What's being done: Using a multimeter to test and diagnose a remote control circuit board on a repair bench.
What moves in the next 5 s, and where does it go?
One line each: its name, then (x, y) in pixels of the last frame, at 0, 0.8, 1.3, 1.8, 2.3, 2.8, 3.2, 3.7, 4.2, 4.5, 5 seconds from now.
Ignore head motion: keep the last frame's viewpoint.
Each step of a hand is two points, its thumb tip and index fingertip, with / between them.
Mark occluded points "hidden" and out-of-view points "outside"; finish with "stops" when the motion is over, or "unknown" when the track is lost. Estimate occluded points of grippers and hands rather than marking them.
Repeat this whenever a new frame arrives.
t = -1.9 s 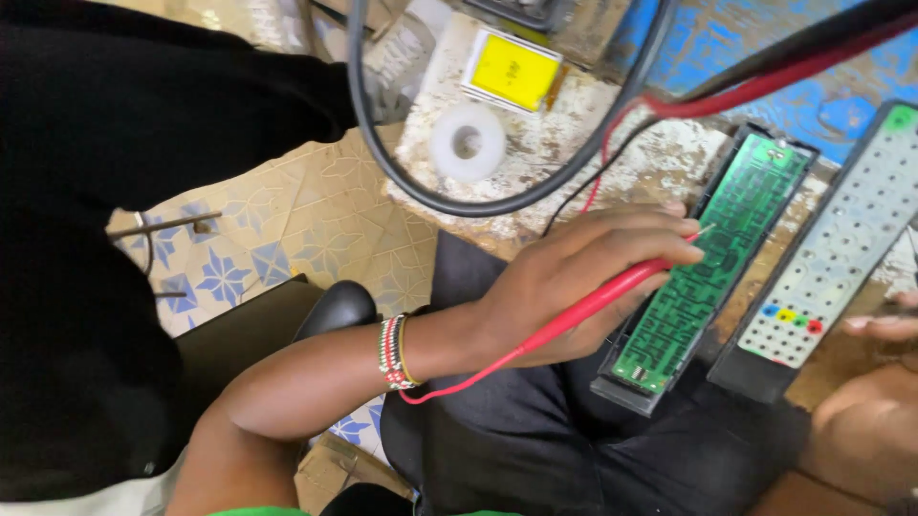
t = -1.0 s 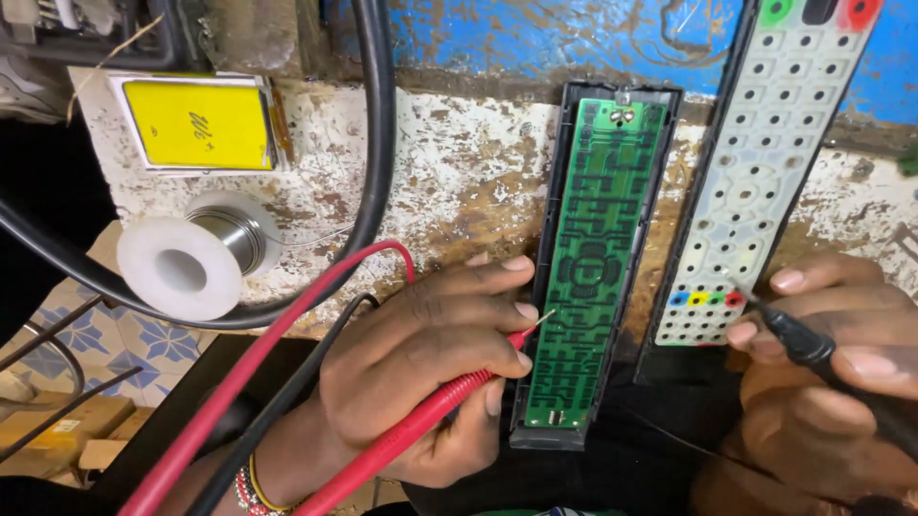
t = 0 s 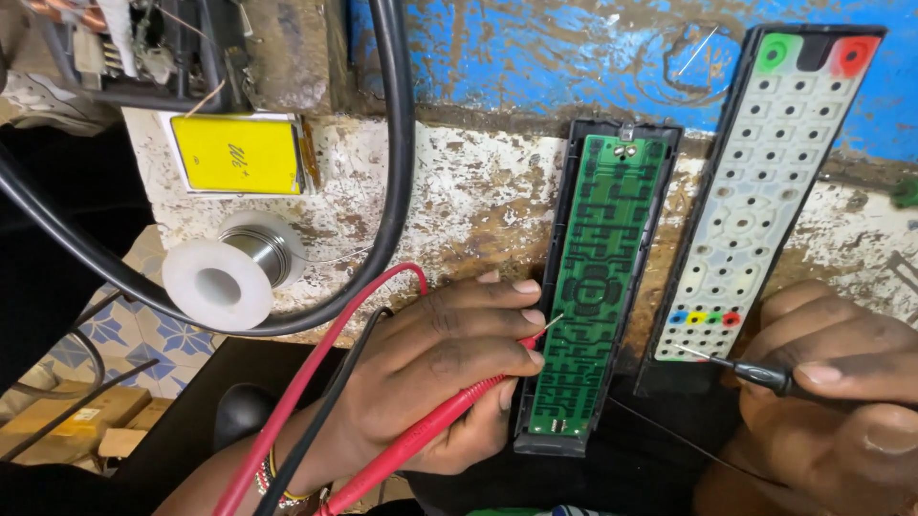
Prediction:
red multimeter probe: (433, 423) (450, 474) (398, 394) (396, 408) (402, 399) (413, 397) stops
black multimeter probe: (810, 388) (873, 431) (831, 370) (799, 371) (815, 379) (781, 373) stops
left hand: (517, 373)/(539, 363) (530, 443)/(557, 373) (484, 389)/(508, 345) (479, 393)/(511, 357) (482, 385)/(514, 352) (487, 383)/(518, 345) (489, 380)/(522, 344) (493, 381)/(524, 343) (495, 381)/(523, 343) (493, 385)/(518, 349) (498, 379)/(522, 343)
right hand: (899, 423)/(811, 383) (833, 441)/(811, 363) (890, 398)/(831, 355) (860, 395)/(804, 355) (873, 402)/(828, 364) (857, 416)/(790, 372) (855, 415)/(780, 367) (849, 401)/(777, 369) (837, 393)/(778, 354) stops

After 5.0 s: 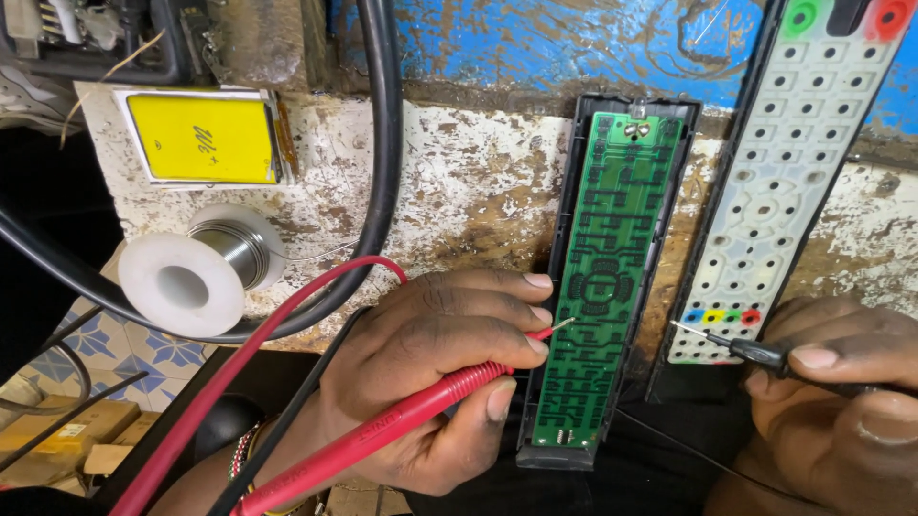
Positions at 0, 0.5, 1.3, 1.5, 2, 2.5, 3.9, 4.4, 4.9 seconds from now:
red multimeter probe: (404, 413) (442, 408) (464, 405) (464, 405) (462, 412) (419, 434) (392, 493) (419, 482) (431, 498)
black multimeter probe: (815, 371) (813, 366) (804, 380) (796, 381) (792, 381) (872, 360) outside (847, 198) (874, 184)
left hand: (506, 389)/(532, 346) (541, 362)/(561, 330) (541, 360)/(568, 326) (540, 368)/(569, 329) (514, 369)/(569, 327) (525, 430)/(555, 371) outside/(535, 486) outside/(560, 451) outside/(567, 470)
right hand: (887, 400)/(803, 358) (834, 389)/(806, 334) (798, 391)/(778, 336) (775, 394)/(758, 335) (764, 381)/(755, 331) (881, 362)/(857, 313) (890, 397)/(854, 341) (835, 204)/(832, 152) (835, 190)/(846, 122)

